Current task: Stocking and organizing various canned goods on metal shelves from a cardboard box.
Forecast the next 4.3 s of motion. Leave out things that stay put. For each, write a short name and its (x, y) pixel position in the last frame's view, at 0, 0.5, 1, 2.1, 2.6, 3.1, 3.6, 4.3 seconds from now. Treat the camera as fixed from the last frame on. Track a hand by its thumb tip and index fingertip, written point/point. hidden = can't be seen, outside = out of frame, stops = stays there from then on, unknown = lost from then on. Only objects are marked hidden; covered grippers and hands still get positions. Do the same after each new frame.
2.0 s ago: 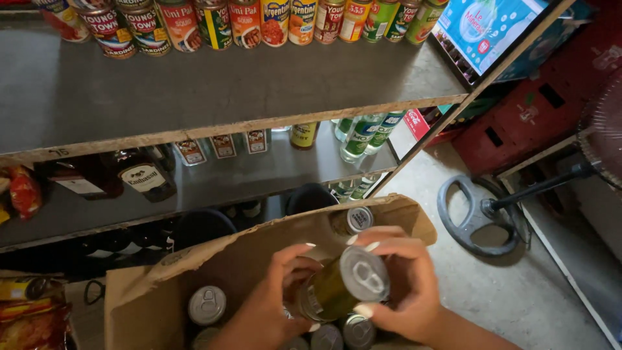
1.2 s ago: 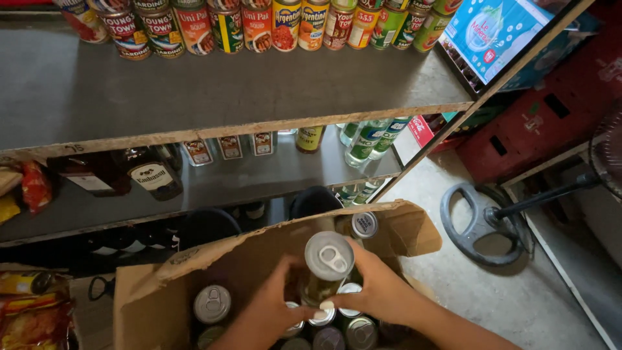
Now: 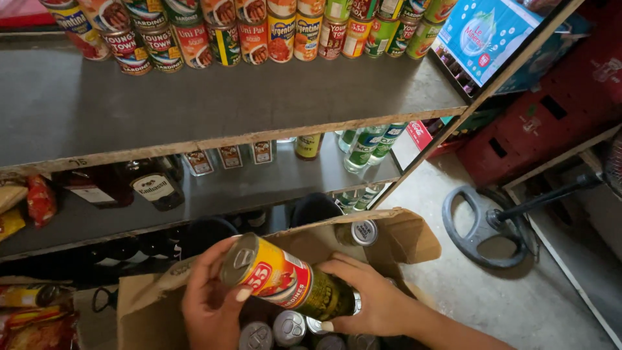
dark green can: (326, 295) (311, 296) (313, 290) (137, 121) (115, 117) (90, 92) (101, 83) (108, 67)
yellow and red 555 sardines can: (267, 272) (279, 240) (285, 240) (96, 78) (68, 63) (46, 34) (64, 35) (68, 12)
left hand: (249, 282)/(230, 242) (285, 278)/(262, 229) (288, 281)/(268, 216) (121, 113)/(87, 88) (94, 98)/(62, 78) (72, 69)/(39, 52) (87, 65)/(56, 48) (66, 75)/(3, 39)
right hand: (327, 330)/(319, 272) (327, 328)/(307, 272) (314, 314)/(301, 254) (129, 145)/(122, 98) (113, 131)/(90, 78) (101, 120)/(100, 93) (99, 123)/(103, 90) (100, 126)/(106, 89)

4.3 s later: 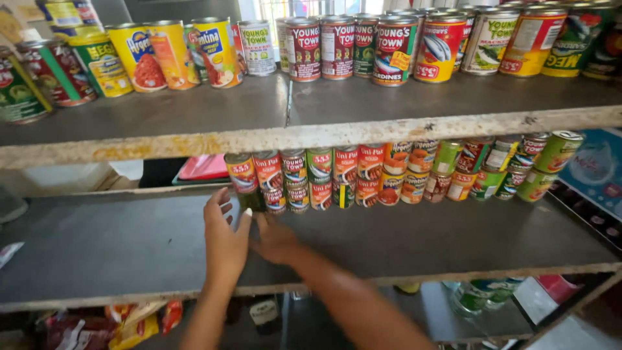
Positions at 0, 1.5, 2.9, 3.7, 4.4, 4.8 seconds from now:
left hand: (247, 213)/(221, 192) outside outside outside outside outside
right hand: (247, 243)/(256, 215) outside outside outside outside outside

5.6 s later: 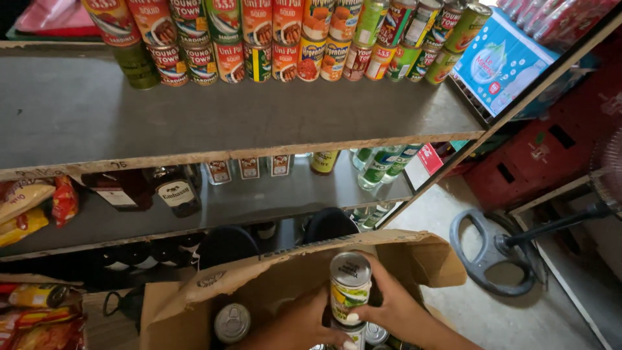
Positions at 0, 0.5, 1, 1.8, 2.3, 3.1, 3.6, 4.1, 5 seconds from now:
white and yellow Young's Town can: (350, 287) (349, 287) (349, 275) (373, 283) (369, 304) (372, 311) (365, 283) (354, 289) hidden
white and yellow Young's Town can: (350, 336) (348, 339) (345, 331) (338, 290) (348, 284) (349, 286) (321, 288) (311, 284) (339, 306)
red Young's Town can: hidden (373, 325) (373, 325) (373, 325) (373, 325) (373, 325) (373, 325) (373, 325) (366, 312)
left hand: (348, 343)/(345, 282) (351, 340)/(350, 288) (350, 324)/(349, 284) (349, 325)/(327, 263) (362, 316)/(334, 251) (359, 315)/(340, 251) (338, 315)/(314, 260) (301, 297)/(309, 265) (335, 332)/(339, 285)
right hand: (352, 316)/(349, 258) (352, 313)/(349, 256) (351, 298)/(350, 248) (374, 297)/(357, 254) (355, 336)/(340, 278) (363, 343)/(344, 285) (361, 316)/(355, 261) (359, 312)/(344, 270) (370, 336)/(359, 292)

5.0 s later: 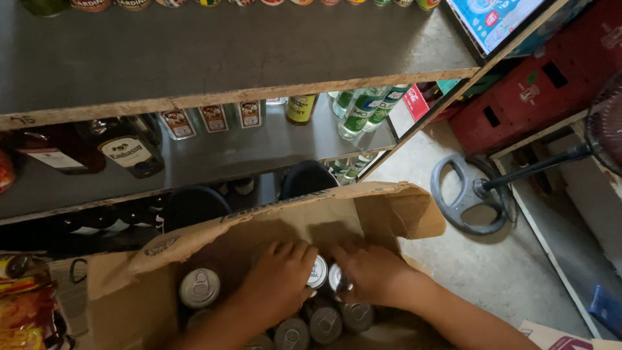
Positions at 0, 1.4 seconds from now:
white and yellow Young's Town can: (313, 271) (300, 260)
red Young's Town can: (340, 278) (351, 236)
left hand: (308, 297)/(313, 250) (298, 301)/(294, 225)
right hand: (344, 299)/(334, 256) (369, 227)/(368, 205)

